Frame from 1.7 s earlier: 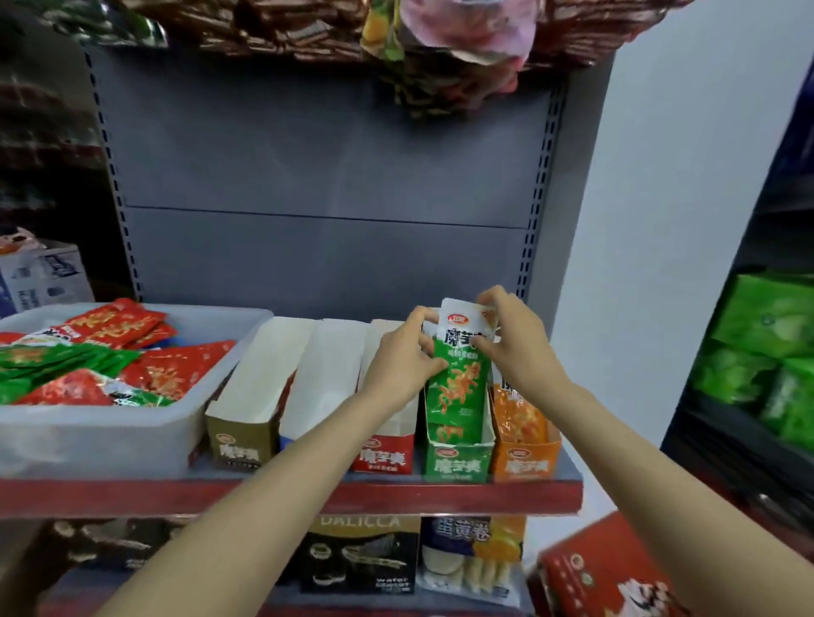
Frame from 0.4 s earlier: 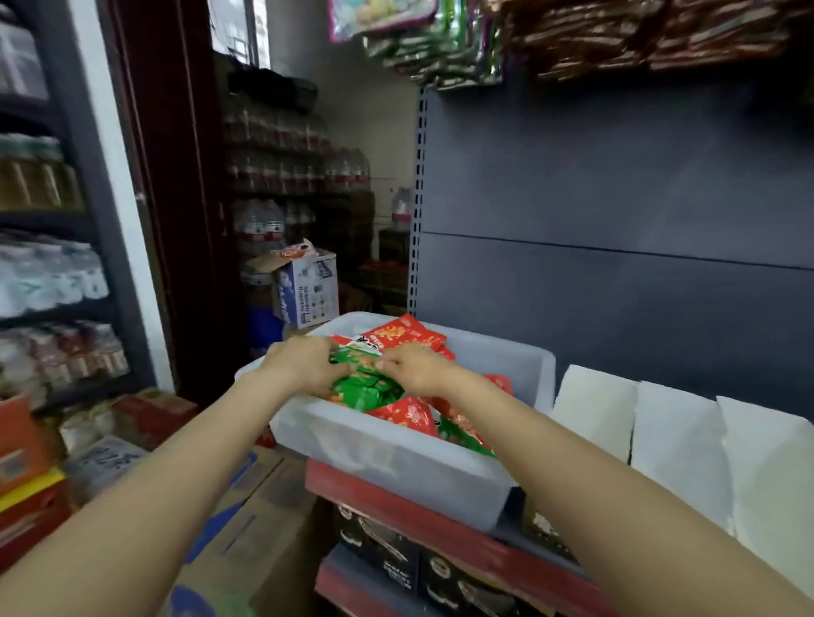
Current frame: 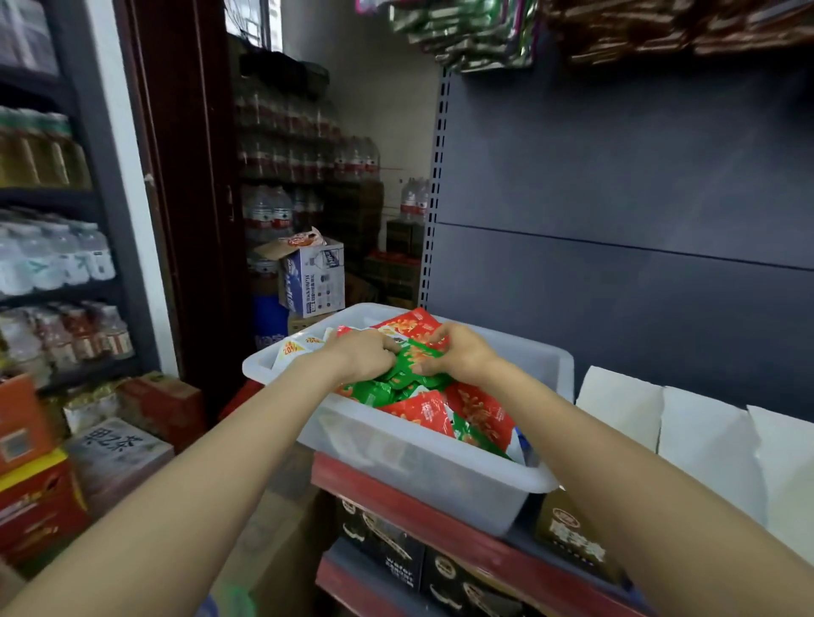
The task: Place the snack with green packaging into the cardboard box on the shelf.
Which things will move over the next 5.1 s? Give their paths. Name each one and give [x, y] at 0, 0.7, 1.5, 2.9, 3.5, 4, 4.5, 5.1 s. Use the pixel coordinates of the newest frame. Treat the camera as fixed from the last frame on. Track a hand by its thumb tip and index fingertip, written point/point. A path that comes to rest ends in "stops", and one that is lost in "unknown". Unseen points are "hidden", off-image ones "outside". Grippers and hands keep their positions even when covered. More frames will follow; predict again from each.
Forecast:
green and white snack packet: [410, 360] [598, 353] outside hidden hidden outside outside hidden
green and white snack packet: hidden hidden hidden [380, 356] [433, 332] [578, 352] outside outside
left hand: [392, 352]/[403, 344] [580, 359]/[554, 309] outside [377, 365]/[349, 355] [429, 342]/[415, 308] [591, 370]/[565, 300] outside outside
right hand: [409, 368]/[427, 344] [609, 374]/[603, 349] outside [400, 348]/[403, 343] [460, 341]/[459, 338] [594, 401]/[613, 333] outside outside

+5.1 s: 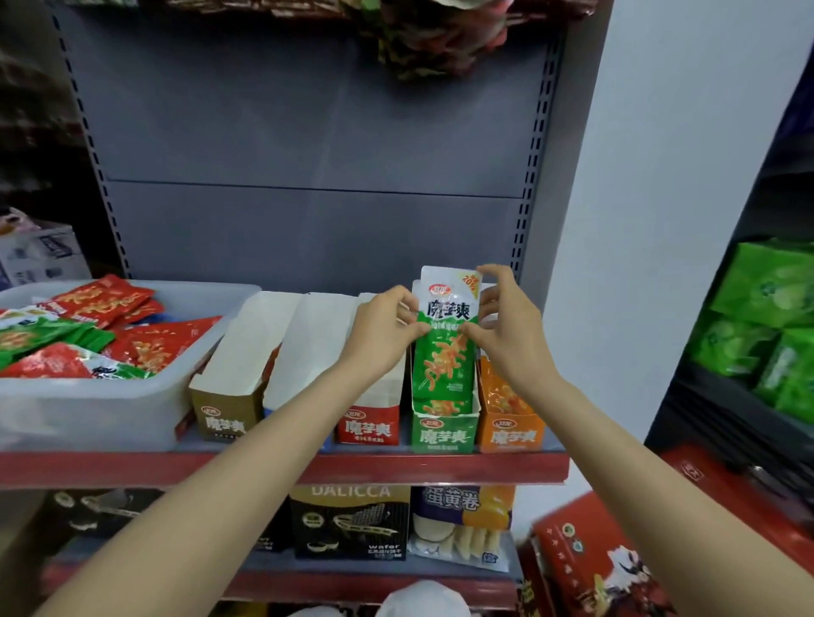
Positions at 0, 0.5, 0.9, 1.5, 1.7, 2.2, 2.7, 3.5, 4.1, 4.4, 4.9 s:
green and white snack packet: [445, 331] [443, 371] [451, 371] [451, 371] [451, 371] [451, 371] [451, 371] hidden hidden hidden hidden
green and white snack packet: [19, 335] [19, 335] [19, 335] [27, 338] [57, 330] [106, 262] [340, 298] [441, 359] [437, 371] stops
green and white snack packet: hidden hidden hidden hidden hidden hidden [21, 335] [21, 335] [21, 335] [37, 333] [63, 331]
left hand: [430, 323]/[420, 310] [394, 311]/[389, 303] [133, 294]/[139, 289] outside/[27, 333] [6, 328]/[64, 315] [82, 278]/[88, 258] [329, 300]/[325, 268] [424, 356]/[415, 321] [297, 310]/[306, 306] [56, 297]/[69, 287] [69, 339]/[67, 332]
right hand: [463, 325]/[471, 270] [433, 323]/[432, 292] [195, 310]/[196, 294] [30, 345]/[69, 314] [63, 339]/[101, 311] [144, 294]/[150, 284] [346, 312]/[361, 252] [450, 365]/[460, 297] [326, 323]/[320, 310] [143, 320]/[145, 310] [81, 339]/[89, 341]

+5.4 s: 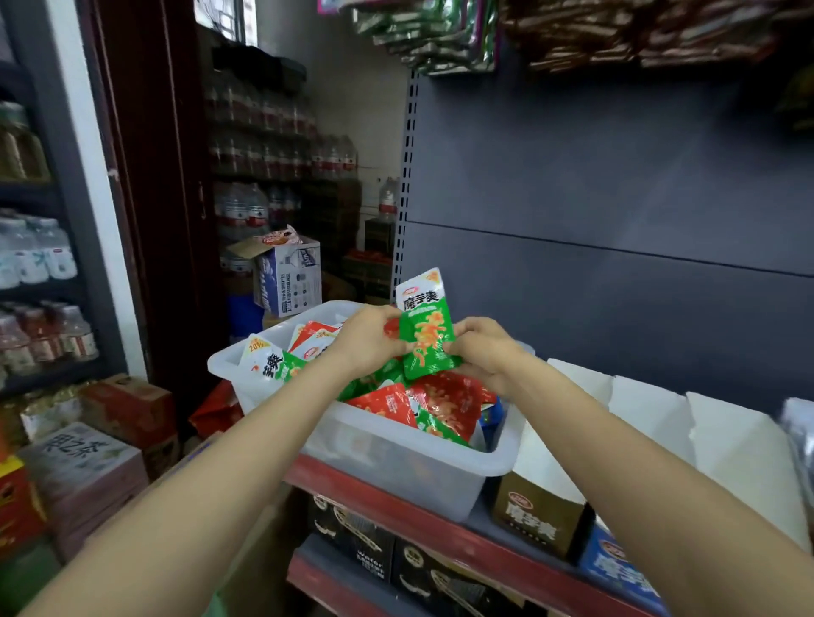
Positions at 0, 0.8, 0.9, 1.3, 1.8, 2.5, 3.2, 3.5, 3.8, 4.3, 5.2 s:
green and white snack packet: [426, 324] outside outside outside outside outside outside outside outside outside hidden
green and white snack packet: hidden [345, 354] [345, 354] [345, 354] [345, 354] [345, 354] [372, 359] [393, 333] [444, 308] [684, 391] outside
left hand: [414, 344]/[409, 313] [805, 470]/[777, 389] outside outside outside [476, 361]/[484, 362] [376, 372]/[368, 339] [389, 355]/[383, 313] [430, 331]/[413, 303] [642, 403]/[629, 342] outside
right hand: [445, 349]/[446, 340] outside outside outside outside [526, 400]/[507, 386] [377, 375]/[393, 360] [406, 353]/[421, 339] [457, 345]/[472, 332] [685, 422]/[700, 374] outside

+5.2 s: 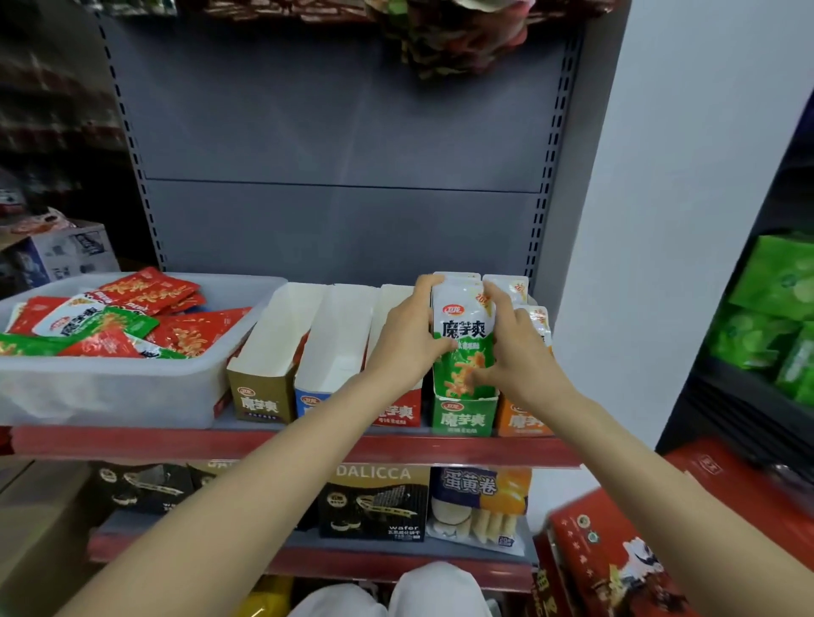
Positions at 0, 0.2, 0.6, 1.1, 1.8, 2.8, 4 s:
green and white snack packet: [463, 343] [466, 356] [460, 360] stops
green and white snack packet: [95, 319] [95, 319] [95, 319] [95, 319] [107, 283] [489, 207] [459, 277]
left hand: [458, 339]/[446, 274] [458, 353]/[453, 297] [364, 299]/[372, 273] [89, 302]/[93, 284] [101, 301]/[103, 304] [465, 330]/[454, 274] [471, 332]/[459, 278]
right hand: [464, 376]/[482, 280] [475, 365]/[485, 304] [421, 311]/[412, 297] [164, 316]/[154, 308] [146, 294]/[151, 282] [486, 232]/[499, 212] [477, 269]/[465, 243]

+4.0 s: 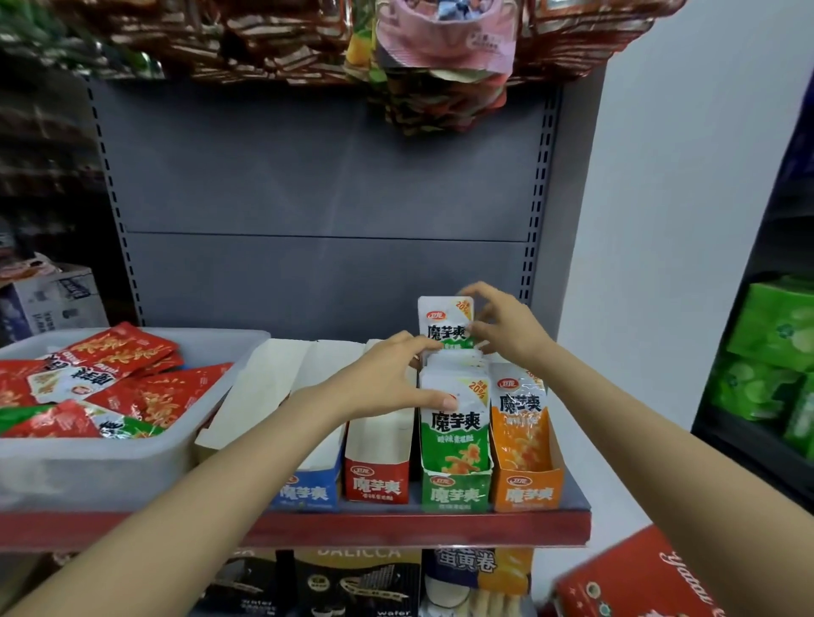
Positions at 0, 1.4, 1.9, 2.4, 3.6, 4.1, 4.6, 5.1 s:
green and white snack packet: [121, 425] [152, 425] [141, 370] [233, 309] [462, 309] hidden hidden hidden
green and white snack packet: [18, 417] [18, 417] [18, 417] [18, 417] [18, 417] [18, 417] [18, 417] [59, 411]
left hand: [460, 399]/[446, 337] [61, 419]/[32, 431] [66, 401]/[48, 403] [191, 317]/[194, 308] [427, 333]/[434, 324] [404, 331]/[418, 322] [59, 363]/[71, 356] outside
right hand: [466, 326]/[452, 299] [115, 423]/[122, 402] [151, 349]/[156, 340] [258, 293]/[265, 284] [474, 301]/[474, 269] [447, 314]/[431, 312] [135, 367]/[135, 348] outside

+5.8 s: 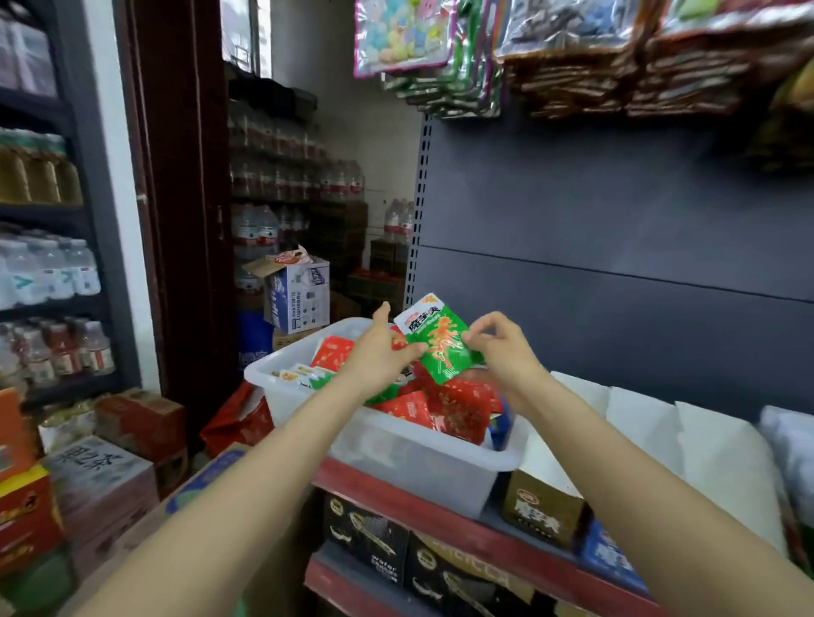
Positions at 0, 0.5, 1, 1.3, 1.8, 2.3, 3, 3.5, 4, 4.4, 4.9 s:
green and white snack packet: [436, 338] [598, 365] outside [811, 348] [792, 357] [714, 415] hidden hidden hidden hidden hidden
green and white snack packet: hidden [354, 385] [354, 385] [354, 385] [354, 385] [354, 385] [354, 385] [354, 385] [349, 387] [393, 373] [413, 360]
left hand: [425, 343]/[387, 300] [643, 380]/[609, 307] [771, 419]/[780, 401] [764, 420]/[785, 417] [784, 424]/[792, 416] [779, 422]/[789, 415] [623, 379]/[633, 376] [336, 369]/[343, 357] [336, 375]/[341, 376] [368, 378]/[367, 360] [375, 368]/[380, 352]
right hand: [465, 334]/[472, 336] [654, 352]/[666, 321] outside outside outside outside [664, 381]/[640, 373] [390, 375]/[385, 371] [360, 397]/[365, 399] [438, 363]/[431, 369] [448, 351]/[453, 355]

